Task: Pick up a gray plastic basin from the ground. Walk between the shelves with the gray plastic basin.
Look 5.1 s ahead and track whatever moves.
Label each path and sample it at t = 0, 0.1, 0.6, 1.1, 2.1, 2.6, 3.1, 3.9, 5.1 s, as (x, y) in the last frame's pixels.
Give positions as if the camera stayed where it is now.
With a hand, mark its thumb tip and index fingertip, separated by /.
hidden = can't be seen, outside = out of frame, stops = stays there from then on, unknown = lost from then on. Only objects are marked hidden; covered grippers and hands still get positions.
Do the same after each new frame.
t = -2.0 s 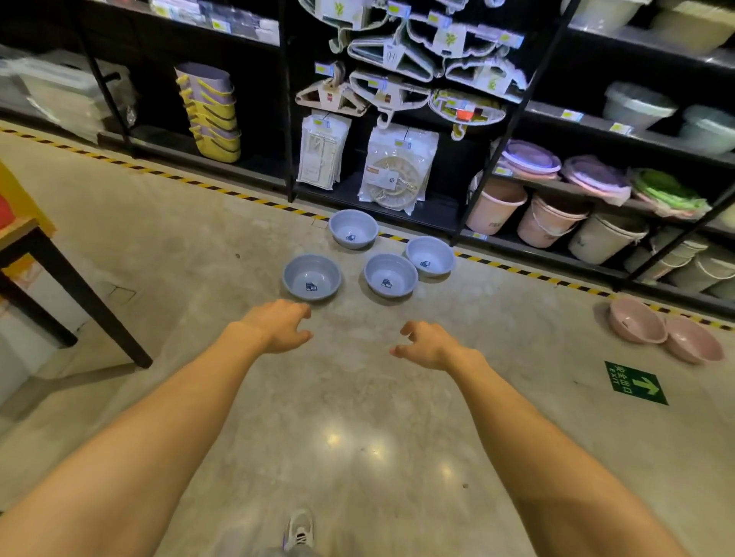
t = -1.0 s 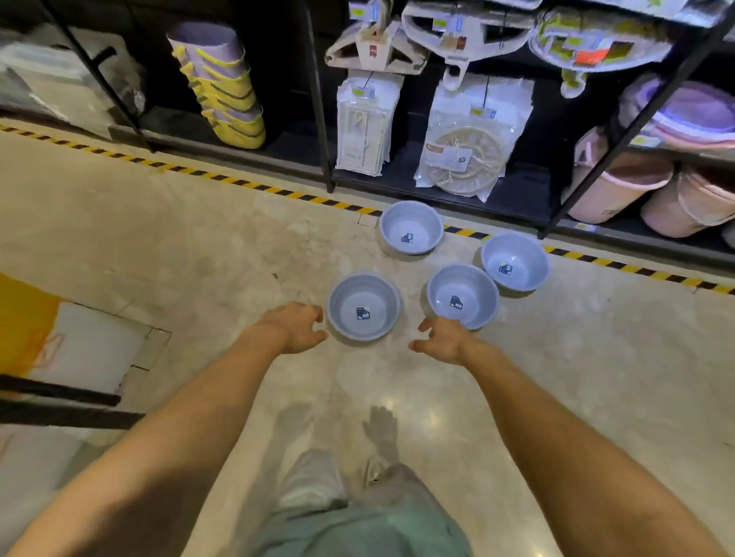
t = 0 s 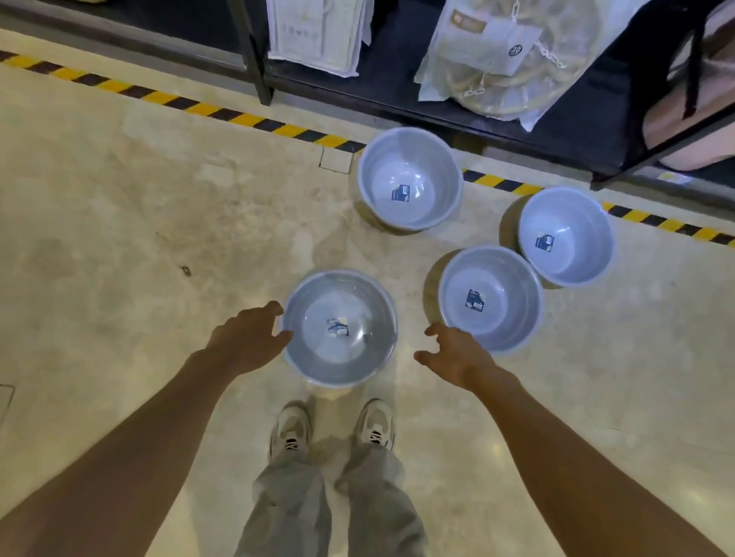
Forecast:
gray plastic basin: (339, 327) (339, 327) (338, 330) (337, 329) (522, 322) (528, 303) (500, 302) (503, 295) (581, 235)
left hand: (292, 329)/(280, 311) (295, 329)/(283, 312) (291, 336)/(277, 323) (283, 333)/(270, 326) (450, 293)/(442, 279) (475, 271)/(470, 259) (458, 277)/(452, 269) (457, 277)/(454, 265) (539, 218)/(529, 208)
right hand: (413, 353)/(427, 332) (404, 345)/(418, 326) (389, 339)/(405, 323) (392, 339)/(402, 332) (594, 362)/(614, 367) (583, 337)/(596, 341) (546, 330)/(557, 330) (552, 327)/(560, 325) (628, 261)/(637, 261)

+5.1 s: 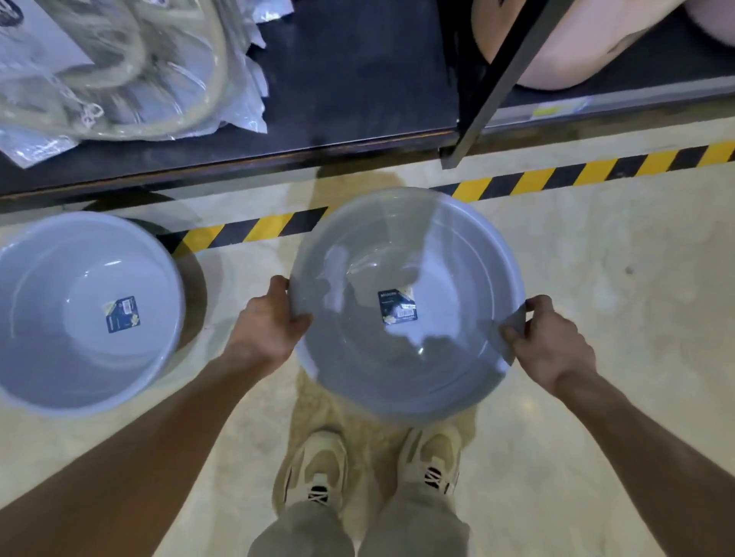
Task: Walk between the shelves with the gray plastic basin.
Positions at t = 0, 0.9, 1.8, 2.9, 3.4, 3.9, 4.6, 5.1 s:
gray plastic basin: (407, 304) (405, 293) (145, 308) outside (58, 310) (82, 311) (44, 317) outside
left hand: (308, 312)/(290, 295) (328, 313)/(305, 306) (0, 392)/outside outside outside (27, 386)/(1, 407) outside outside
right hand: (506, 325)/(527, 312) (478, 311)/(503, 305) (284, 252)/(330, 228) (45, 246)/(72, 208) (124, 244)/(144, 225) (148, 254)/(167, 235) (114, 263)/(129, 254) outside

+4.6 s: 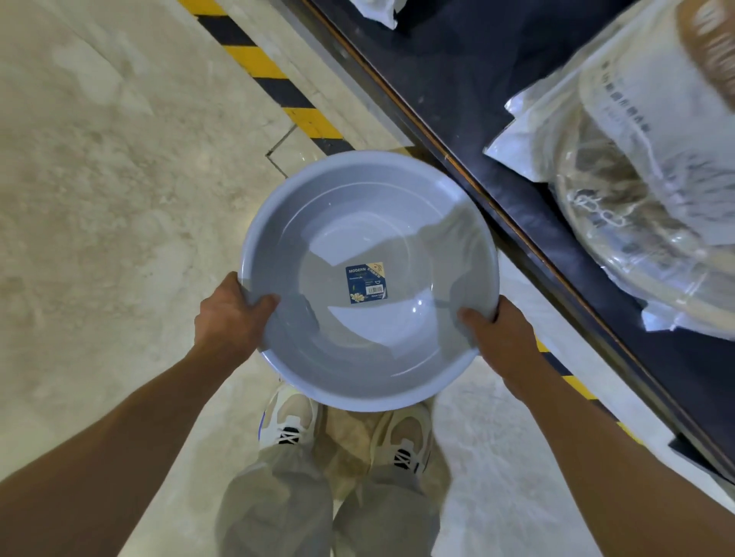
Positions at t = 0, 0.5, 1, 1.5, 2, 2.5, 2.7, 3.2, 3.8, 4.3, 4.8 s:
gray plastic basin: (370, 280) (301, 286) hidden hidden hidden hidden hidden hidden hidden hidden hidden
left hand: (274, 293)/(252, 294) outside unknown
right hand: (461, 312)/(471, 310) (577, 347)/(574, 353) unknown

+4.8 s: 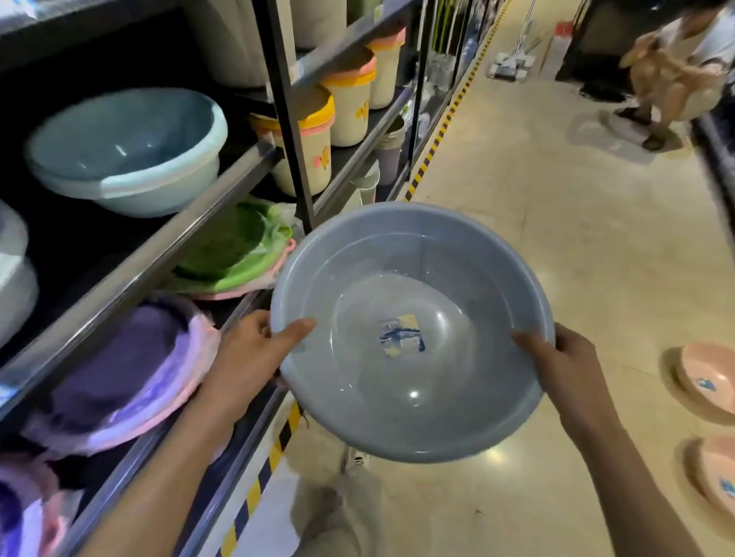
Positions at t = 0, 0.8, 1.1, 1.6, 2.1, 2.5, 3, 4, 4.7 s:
gray plastic basin: (411, 332) (403, 311) (392, 332) (378, 346) (386, 340) (388, 343) (388, 344) (394, 323) (425, 264)
left hand: (310, 317)/(296, 325) (361, 326)/(351, 324) (363, 346)/(352, 346) (349, 360)/(337, 356) (355, 353)/(347, 352) (359, 354)/(351, 355) (362, 356)/(352, 354) (361, 329)/(356, 330) (389, 264)/(384, 264)
right hand: (518, 335)/(513, 347) (450, 313)/(453, 315) (432, 334)/(436, 335) (413, 347)/(418, 346) (418, 344)/(425, 345) (420, 347)/(428, 348) (417, 348)/(427, 347) (429, 327)/(436, 329) (462, 269)/(469, 273)

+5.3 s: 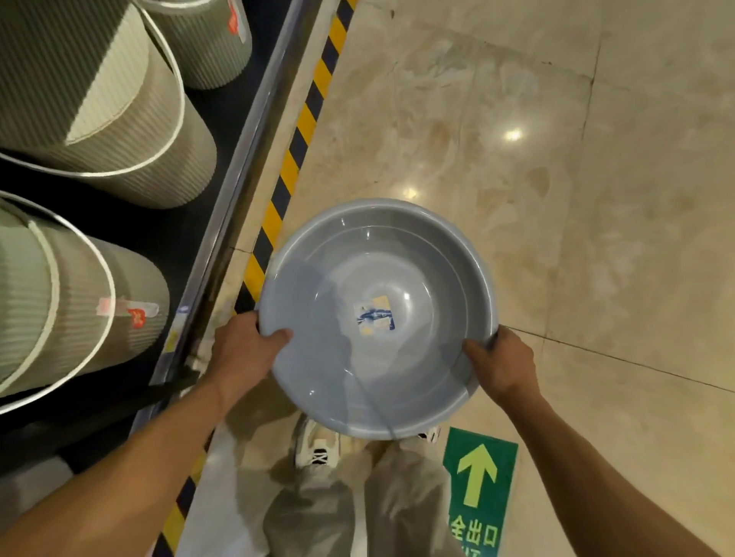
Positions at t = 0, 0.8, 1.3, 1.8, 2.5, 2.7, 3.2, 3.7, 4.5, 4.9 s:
gray plastic basin: (378, 318) (379, 296) (379, 293) (635, 162) hidden hidden hidden hidden hidden outside
left hand: (291, 329)/(283, 322) (315, 304)/(300, 298) (325, 302)/(308, 285) (467, 145)/(443, 109) unknown
right hand: (465, 342)/(479, 343) (439, 318)/(450, 321) (444, 312)/(449, 308) outside unknown

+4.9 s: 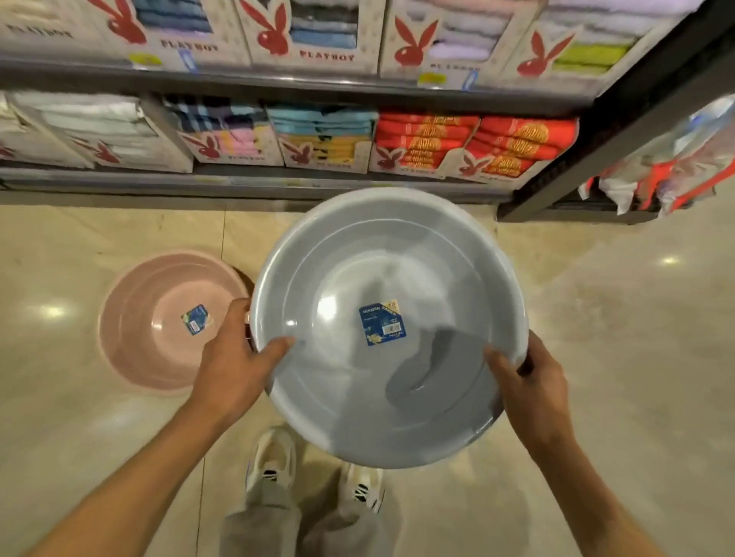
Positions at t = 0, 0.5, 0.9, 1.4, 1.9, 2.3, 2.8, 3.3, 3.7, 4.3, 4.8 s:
gray plastic basin: (389, 327) (387, 316) (376, 321) (373, 317) (356, 305) (258, 282) (84, 310) (169, 311) (176, 320) (177, 319) (159, 313)
left hand: (293, 335)/(273, 308) (322, 324)/(304, 308) (317, 328)/(301, 317) (312, 327)/(299, 308) (288, 325)/(278, 302) (176, 328)/(139, 297) outside (109, 367)/(87, 352) (124, 376)/(106, 365) (133, 373)/(107, 361) (118, 372)/(91, 358)
right hand: (492, 351)/(500, 326) (453, 338)/(465, 325) (438, 338)/(446, 329) (428, 341)/(439, 334) (421, 325)/(424, 313) (354, 272)/(359, 252) (193, 269)/(197, 246) (229, 280)/(233, 268) (235, 290)/(237, 284) (235, 293)/(237, 279) (223, 292)/(214, 274)

